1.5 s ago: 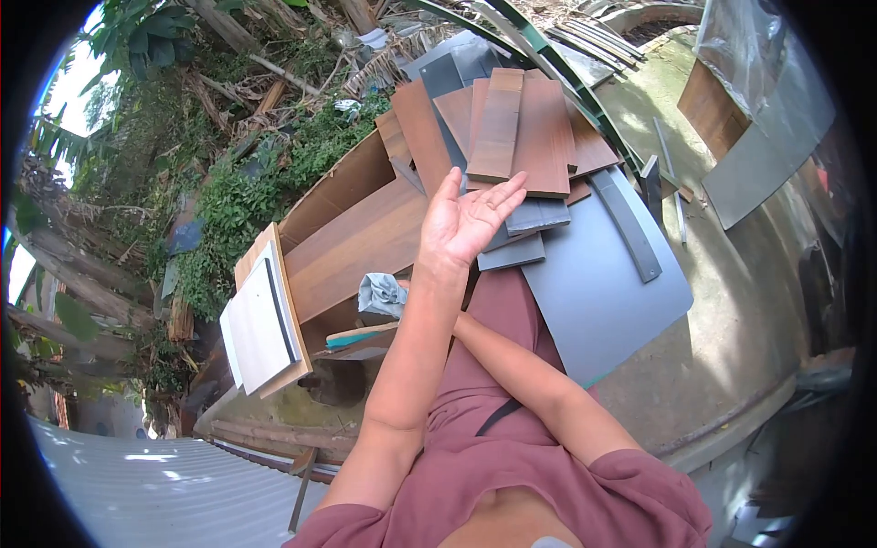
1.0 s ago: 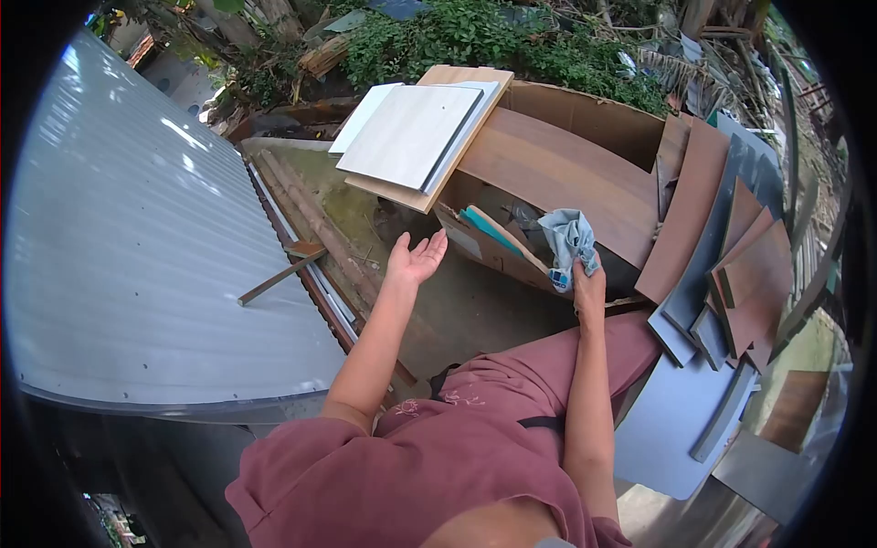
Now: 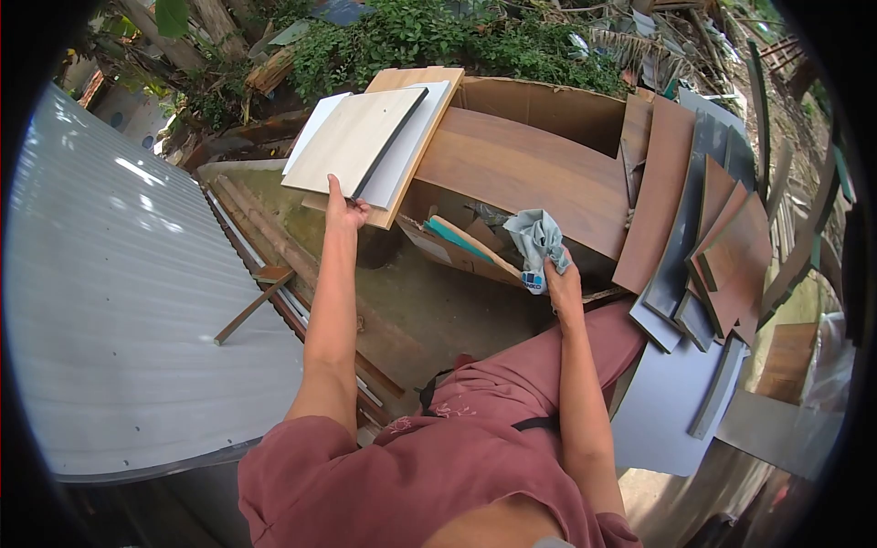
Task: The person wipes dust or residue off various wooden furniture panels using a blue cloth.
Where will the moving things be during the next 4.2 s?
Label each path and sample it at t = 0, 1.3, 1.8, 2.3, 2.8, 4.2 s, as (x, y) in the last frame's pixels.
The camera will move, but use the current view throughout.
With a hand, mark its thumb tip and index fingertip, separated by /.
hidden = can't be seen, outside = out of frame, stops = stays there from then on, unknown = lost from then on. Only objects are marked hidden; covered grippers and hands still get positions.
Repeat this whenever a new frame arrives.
blue cloth: (537, 244) (578, 241) (468, 182) (418, 121) (532, 210) (653, 250)
pale wood-grain panel with slots: (354, 141) (453, 196) (470, 193) (486, 188) (473, 188) (538, 193)
left hand: (329, 171)/(353, 187) (367, 221)/(376, 209) (369, 201)/(395, 196) (401, 209)/(412, 193) (403, 215)/(409, 196) (513, 200)/(495, 162)
right hand: (547, 258)/(552, 241) (579, 258)/(590, 245) (472, 233)/(482, 190) (423, 170)/(428, 131) (512, 239)/(534, 213) (637, 265)/(650, 267)

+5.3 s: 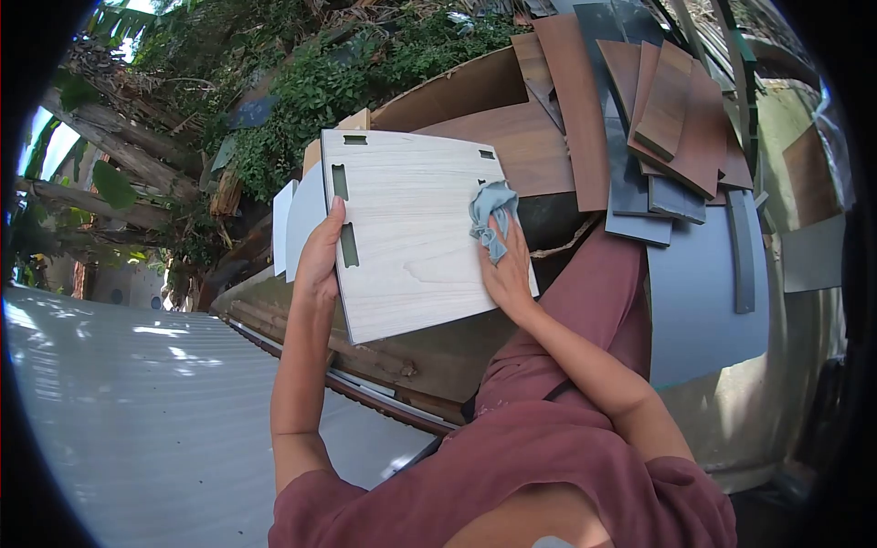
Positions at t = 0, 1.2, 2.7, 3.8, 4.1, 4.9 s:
blue cloth: (492, 215) (530, 219) (529, 232) stops
pale wood-grain panel with slots: (418, 230) (417, 236) (677, 113) (654, 99) stops
white quarter-round panel: (304, 216) (304, 216) (304, 216) (304, 216) (304, 216) (290, 238)
left hand: (339, 196)/(369, 200) (330, 247)/(338, 230) (596, 63)/(604, 67) (345, 285)/(362, 293) (362, 251)/(320, 263) (367, 255)/(336, 249)
right hand: (472, 255)/(476, 220) (532, 231)/(531, 225) (537, 219)/(520, 222) stops

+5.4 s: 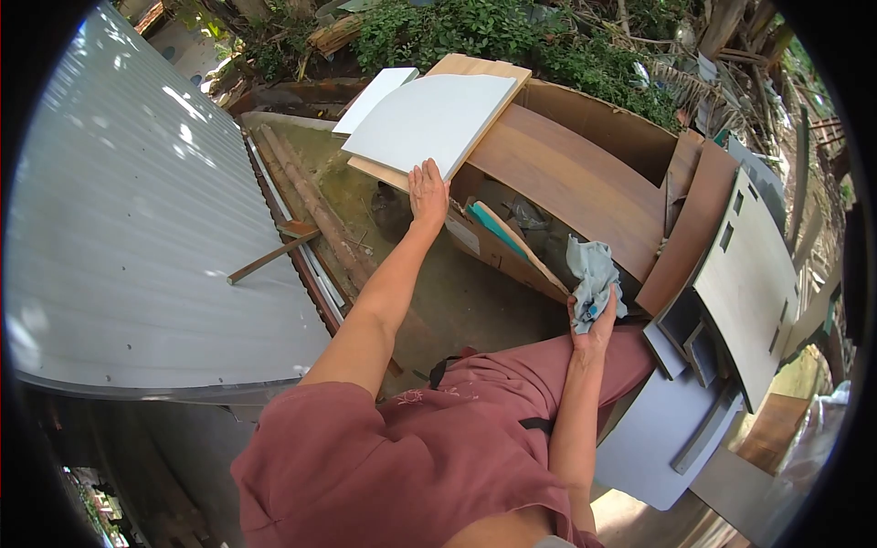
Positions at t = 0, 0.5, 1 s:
white quarter-round panel: (428, 122) (428, 137) (428, 141)
left hand: (446, 183)/(428, 160) (444, 207)/(428, 184) (381, 173)/(400, 185)

